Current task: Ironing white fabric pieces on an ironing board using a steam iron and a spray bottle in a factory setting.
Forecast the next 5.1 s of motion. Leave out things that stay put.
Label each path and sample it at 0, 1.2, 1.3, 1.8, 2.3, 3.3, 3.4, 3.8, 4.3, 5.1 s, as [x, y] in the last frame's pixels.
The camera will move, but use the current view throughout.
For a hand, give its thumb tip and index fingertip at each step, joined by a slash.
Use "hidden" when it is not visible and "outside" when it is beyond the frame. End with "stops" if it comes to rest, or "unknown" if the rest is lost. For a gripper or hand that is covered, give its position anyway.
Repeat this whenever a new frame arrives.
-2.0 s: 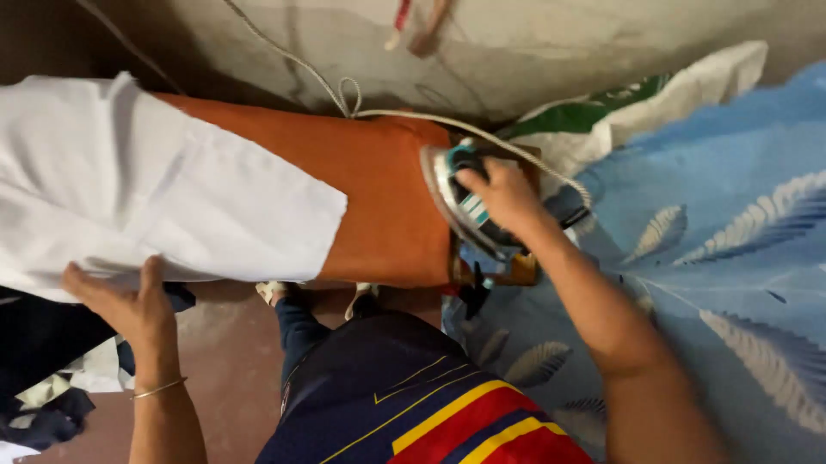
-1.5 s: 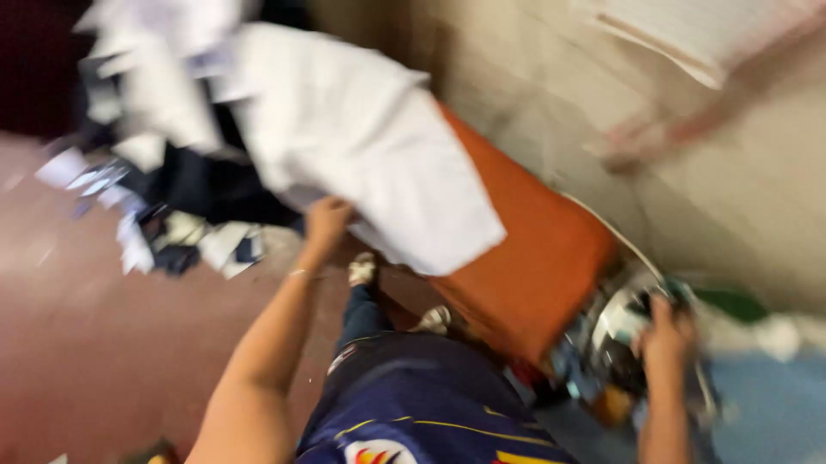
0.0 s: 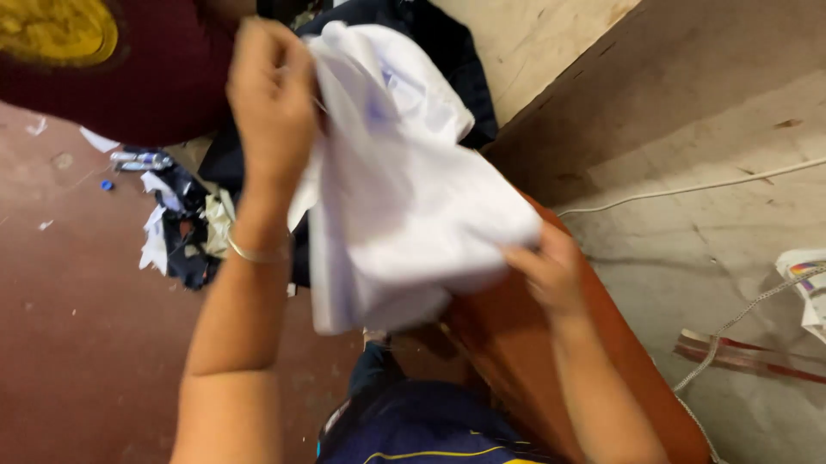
white fabric piece: [400, 187] [319, 151] [329, 142] [389, 214] stops
white fabric piece: hidden [562, 146] [594, 208] [510, 294] [510, 294] [510, 294] [510, 294] [510, 294] [510, 294] [457, 339]
left hand: [307, 63]/[312, 72] [376, 162]/[354, 136] [414, 178]/[403, 141] [516, 297]/[537, 284] [588, 343]/[601, 314] [391, 286]/[396, 275] [359, 306]/[362, 298] [342, 328]/[343, 314] [358, 302]/[358, 291] [407, 373]/[405, 370]
right hand: [501, 250]/[502, 223] [655, 139]/[669, 120] [712, 217]/[726, 197] [581, 396]/[592, 384] [563, 416]/[575, 394] [475, 340]/[471, 328] [478, 332]/[476, 322] [449, 368]/[451, 364] [457, 329]/[460, 322] [466, 378]/[462, 375]

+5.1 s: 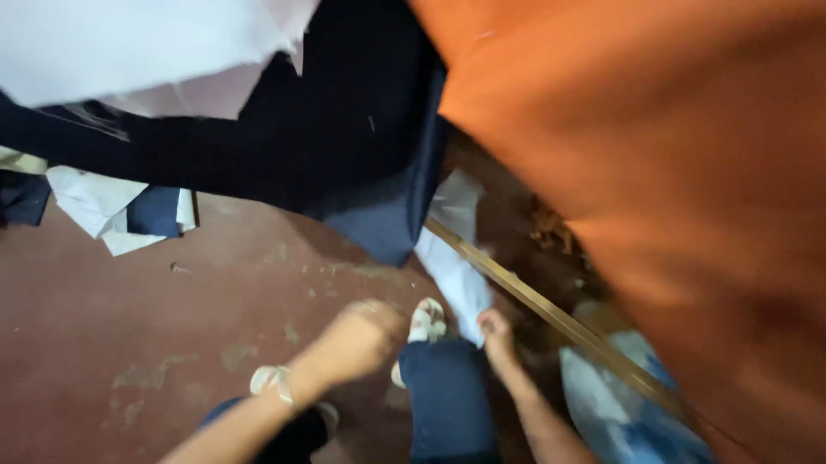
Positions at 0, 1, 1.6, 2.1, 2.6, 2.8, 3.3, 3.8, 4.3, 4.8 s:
white fabric piece: [454, 264] outside [681, 179] [701, 147] [682, 145] [666, 136] [709, 105] [744, 117] [695, 118] [754, 97]
left hand: [400, 344]/[394, 337] outside outside outside outside outside outside outside outside outside

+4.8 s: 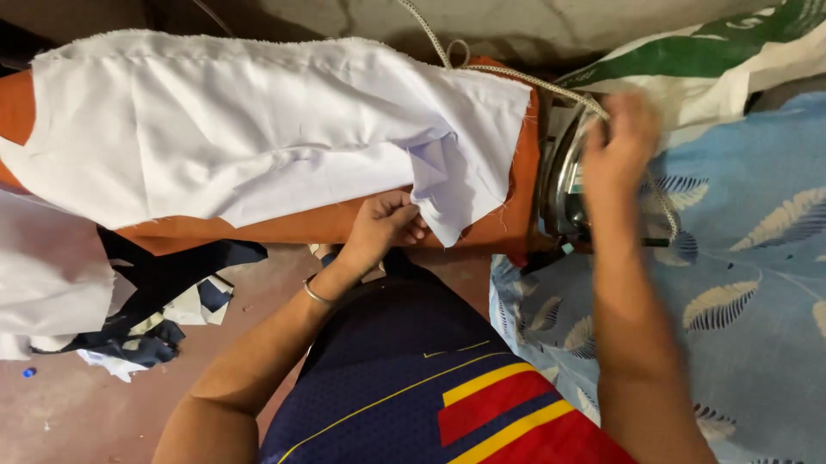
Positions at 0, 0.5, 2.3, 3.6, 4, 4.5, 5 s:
white fabric piece: [271, 129] [279, 133] [337, 112] [279, 126] [256, 139] stops
red spray bottle with black nozzle: [532, 260] [532, 260] hidden [532, 262] [518, 315] [484, 296] [453, 282]
left hand: [416, 206]/[421, 216] [431, 221]/[430, 219] unknown
right hand: [580, 129]/[598, 108] [461, 212]/[461, 208] [602, 221]/[600, 208] [538, 263]/[549, 258] [535, 289]/[521, 300] [464, 266]/[463, 246] [432, 241]/[424, 225]

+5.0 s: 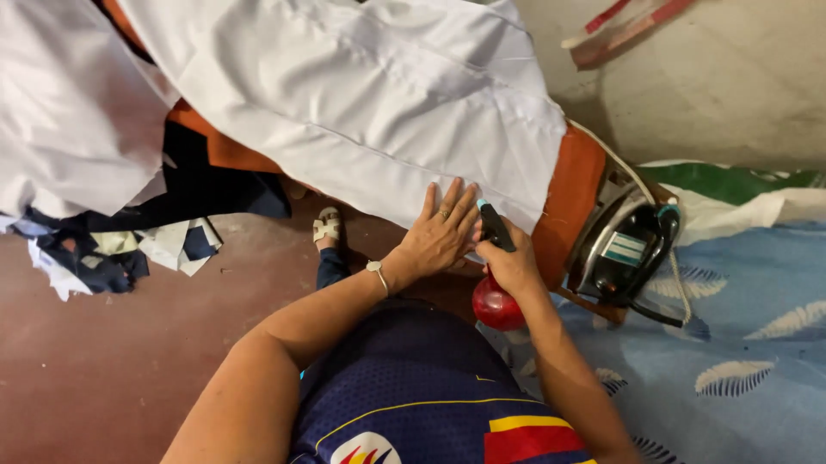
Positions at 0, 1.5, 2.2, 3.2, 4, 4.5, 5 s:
white fabric piece: [361, 103] [361, 103] [361, 103] [342, 96] [361, 103] stops
red spray bottle with black nozzle: [498, 280] [391, 217] [345, 201] [497, 296] [521, 301] [536, 305] [515, 267]
left hand: [476, 246]/[480, 202] [354, 187]/[332, 139] [304, 163]/[279, 114] [421, 213]/[434, 193] [466, 255]/[489, 237] [494, 271]/[514, 228] [471, 227]/[476, 172]
right hand: [477, 246]/[475, 229] [354, 189]/[353, 180] [299, 175]/[306, 160] [483, 268]/[482, 245] [503, 264]/[504, 257] [515, 266]/[514, 263] [488, 233]/[489, 225]

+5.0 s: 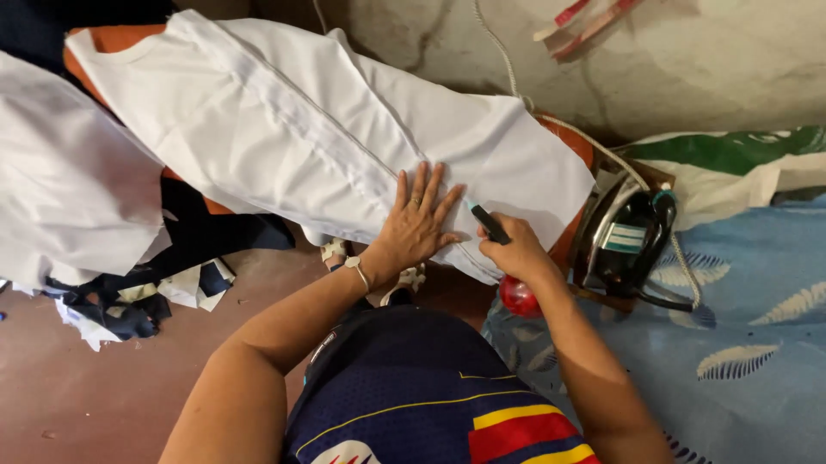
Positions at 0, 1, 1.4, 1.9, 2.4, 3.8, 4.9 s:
red spray bottle with black nozzle: [512, 275] [455, 208] [480, 242] [478, 240] [454, 210] [537, 310] [550, 300]
left hand: [464, 241]/[461, 186] [415, 163]/[387, 103] [412, 169]/[387, 110] [415, 185]/[395, 121] [409, 195]/[398, 119] [326, 105]/[289, 32] [484, 222]/[493, 153]
right hand: [481, 244]/[482, 236] [423, 173]/[421, 161] [448, 215]/[446, 201] [443, 208]/[438, 199] [411, 173]/[417, 170] [535, 283]/[555, 257] [532, 316]/[564, 295]

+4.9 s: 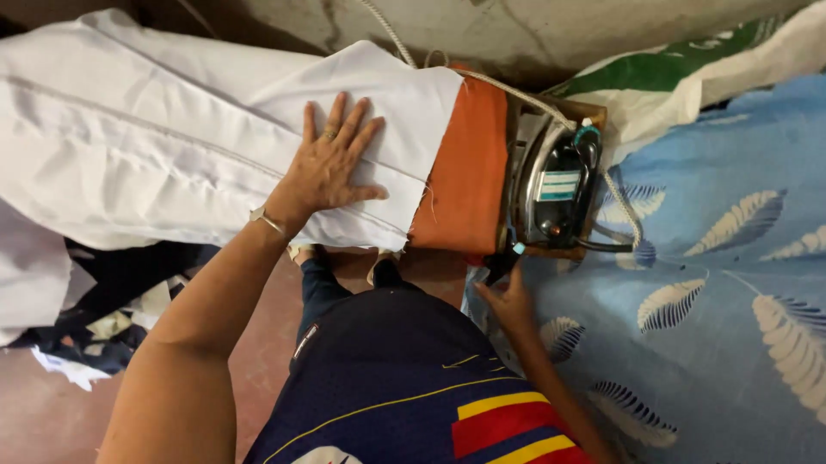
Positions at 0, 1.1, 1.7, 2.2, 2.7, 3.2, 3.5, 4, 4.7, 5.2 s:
black and teal steam iron: [558, 187] [558, 187] [558, 187] [558, 187] [558, 187] [558, 187] [558, 187] [564, 192] [399, 173] [361, 156]
red spray bottle with black nozzle: [493, 264] [485, 260] [484, 284] [470, 247] [447, 240] [489, 268] stops
left hand: [386, 200]/[382, 121] [396, 196]/[400, 172] [412, 242]/[425, 184] [411, 242]/[416, 179] [408, 231]/[404, 169] [402, 189]/[410, 146] [407, 200]/[415, 141] [398, 168]/[404, 121] [347, 102]/[362, 76] [331, 78]/[330, 35]
right hand: [475, 284]/[509, 256] [482, 257]/[503, 248] [463, 262]/[461, 230] [433, 212]/[435, 196] [425, 211]/[422, 185] [484, 256]/[504, 247] [489, 286]/[513, 264] [594, 151]/[584, 168] [382, 141]/[418, 158] [345, 138]/[384, 150]

